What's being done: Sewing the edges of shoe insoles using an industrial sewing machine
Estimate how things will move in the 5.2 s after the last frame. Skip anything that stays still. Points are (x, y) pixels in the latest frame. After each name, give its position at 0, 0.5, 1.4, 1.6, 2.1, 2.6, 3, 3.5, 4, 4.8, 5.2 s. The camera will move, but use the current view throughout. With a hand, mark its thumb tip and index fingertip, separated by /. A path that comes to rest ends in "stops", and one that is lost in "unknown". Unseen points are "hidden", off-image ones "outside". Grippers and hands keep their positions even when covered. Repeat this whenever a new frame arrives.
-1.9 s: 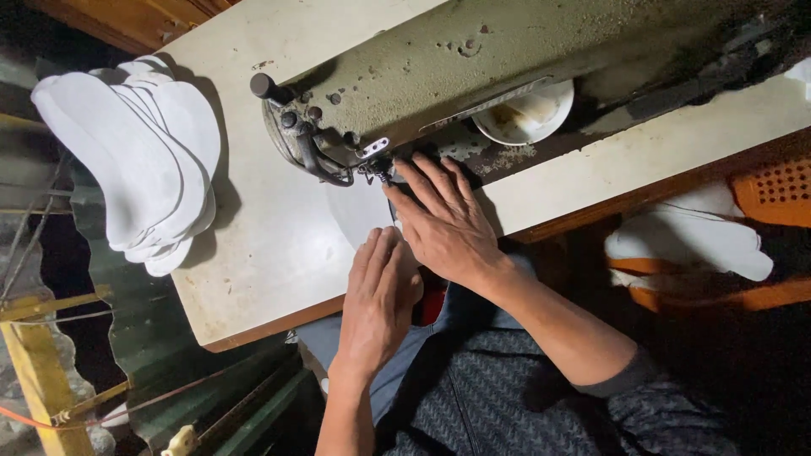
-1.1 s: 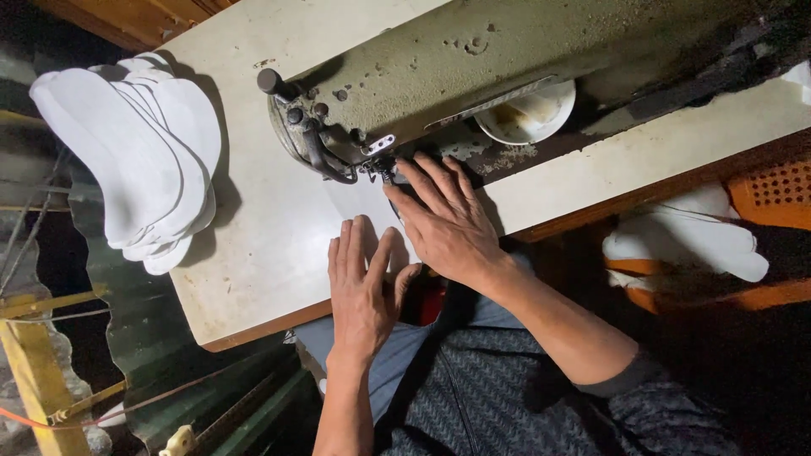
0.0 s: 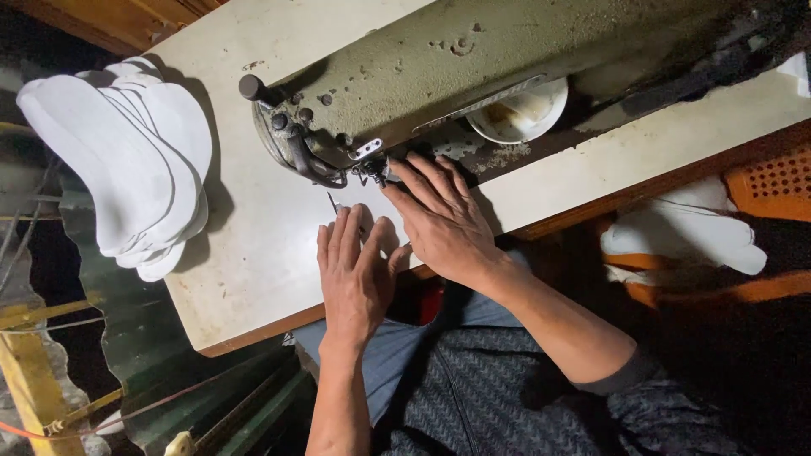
white shoe insole: (360, 196) (361, 193) (361, 191) (360, 188) (301, 54) (262, 154) (288, 230) (362, 200) (369, 218) (368, 230) (370, 212)
left hand: (409, 251)/(385, 221) (390, 239)/(373, 213) (363, 217)/(351, 192) (361, 213)/(348, 190) (359, 203)/(345, 192) (361, 209)/(347, 193) (374, 218)/(360, 194) (381, 240)/(379, 213) (401, 271)/(383, 236) (394, 278)/(372, 254) (390, 265)/(372, 242)
right hand: (404, 213)/(388, 191) (397, 212)/(386, 187) (388, 219)/(383, 193) (388, 218)/(382, 192) (387, 218)/(381, 190) (385, 219)/(383, 192) (386, 218)/(384, 190) (394, 214)/(383, 188) (395, 213)/(387, 192) (560, 242)/(574, 213) (669, 216)/(680, 195)

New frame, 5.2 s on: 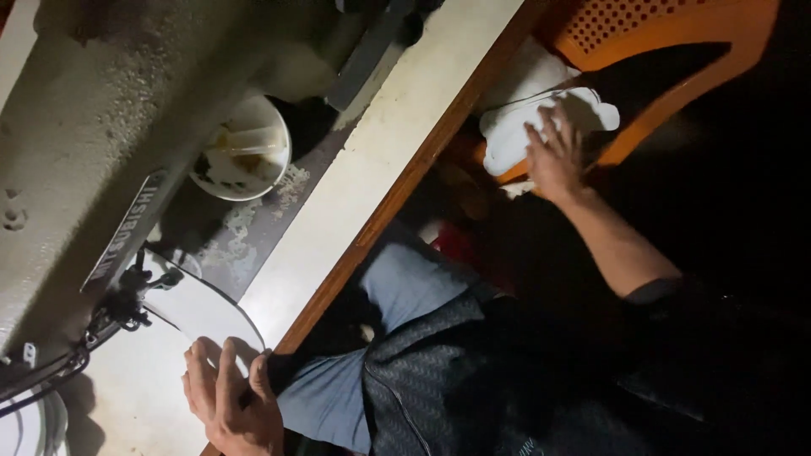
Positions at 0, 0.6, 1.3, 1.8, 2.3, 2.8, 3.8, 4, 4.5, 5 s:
white shoe insole: (213, 323) (214, 323) (201, 327) (190, 331) (189, 326) (186, 323) (171, 324) outside outside outside
white shoe insole: (532, 127) (547, 150) (551, 148) (475, 245) (305, 344) (323, 363) (277, 368) (278, 368) (276, 351) (278, 342)
left hand: (264, 359)/(232, 349) (264, 360)/(231, 344) (245, 354)/(224, 338) (235, 349)/(212, 332) (233, 345)/(213, 326) (230, 346)/(217, 327) (212, 341)/(189, 318) (214, 335)/(187, 315) (205, 326)/(185, 312) (201, 318)/(189, 314)
right hand: (526, 147)/(524, 124) (578, 131)/(588, 111) (598, 127)/(604, 123) (512, 199)/(491, 182) (270, 311)/(253, 293) (261, 332)/(258, 322) (250, 358)/(233, 357) (247, 358)/(229, 356) (251, 338)/(223, 339) (264, 320)/(228, 329)

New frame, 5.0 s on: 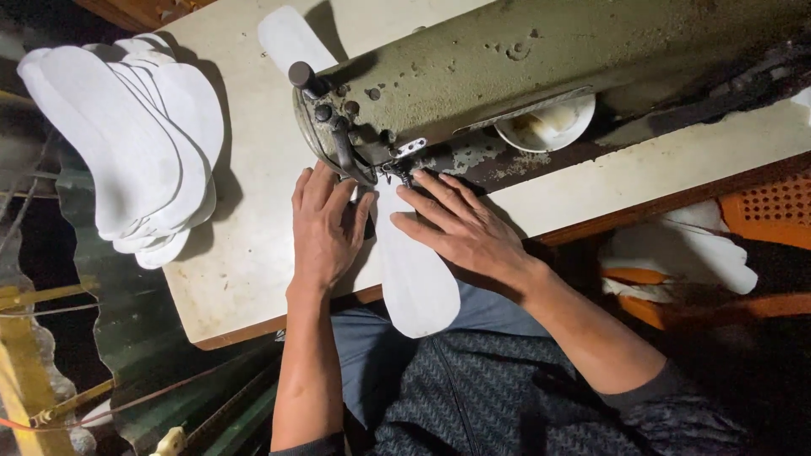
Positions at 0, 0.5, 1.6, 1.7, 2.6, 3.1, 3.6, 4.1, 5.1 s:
white shoe insole: (294, 46) (288, 49) (285, 160) (285, 156) (109, 145) stops
white shoe insole: (413, 257) (411, 263) (410, 249) (409, 248) (406, 238) (398, 223) (394, 212) (394, 208) (389, 202)
left hand: (372, 198)/(361, 189) (365, 191)/(356, 172) (332, 234)/(302, 209) (316, 236)/(302, 212) (326, 258)/(306, 233) (440, 305)/(417, 251) (430, 293)/(402, 246) (429, 288)/(398, 243) (418, 277)/(392, 238)
right hand: (429, 231)/(398, 220) (433, 229)/(391, 211) (435, 229)/(403, 216) (434, 231)/(403, 218) (435, 244)/(402, 218) (424, 283)/(393, 219) (434, 289)/(397, 225) (410, 282)/(401, 214) (407, 279)/(405, 217)

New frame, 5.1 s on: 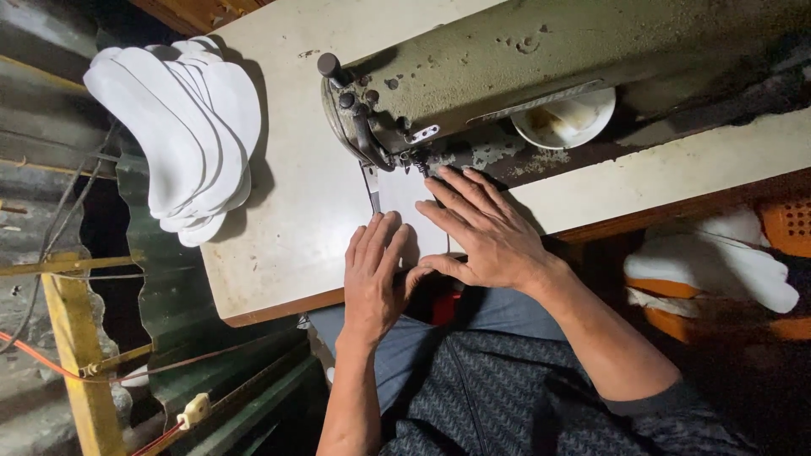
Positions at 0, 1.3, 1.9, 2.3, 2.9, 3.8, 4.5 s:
white shoe insole: (405, 193) (401, 190) (400, 187) (401, 186) (401, 186) (403, 186) (367, 146)
left hand: (431, 267)/(407, 228) (423, 251)/(402, 222) (422, 244)/(400, 215) (423, 241)/(400, 211) (421, 233)/(397, 202) (421, 230)/(389, 186) (412, 221)/(378, 170)

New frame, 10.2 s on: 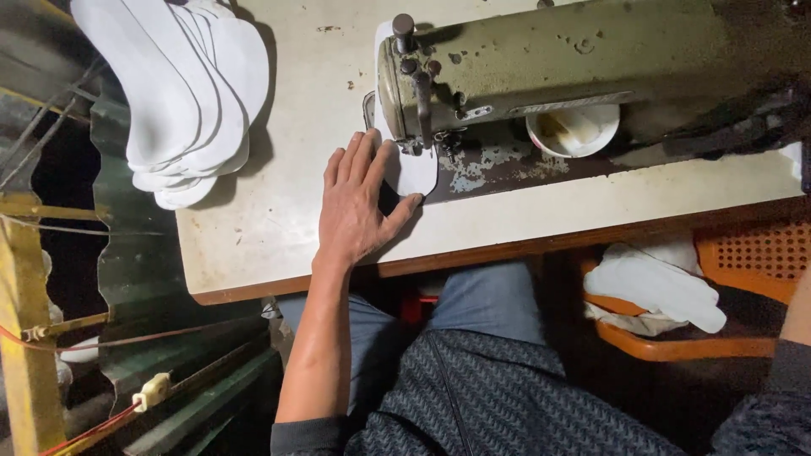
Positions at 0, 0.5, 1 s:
left hand: (422, 198)/(391, 143) (415, 188)/(387, 137) (415, 183)/(389, 132)

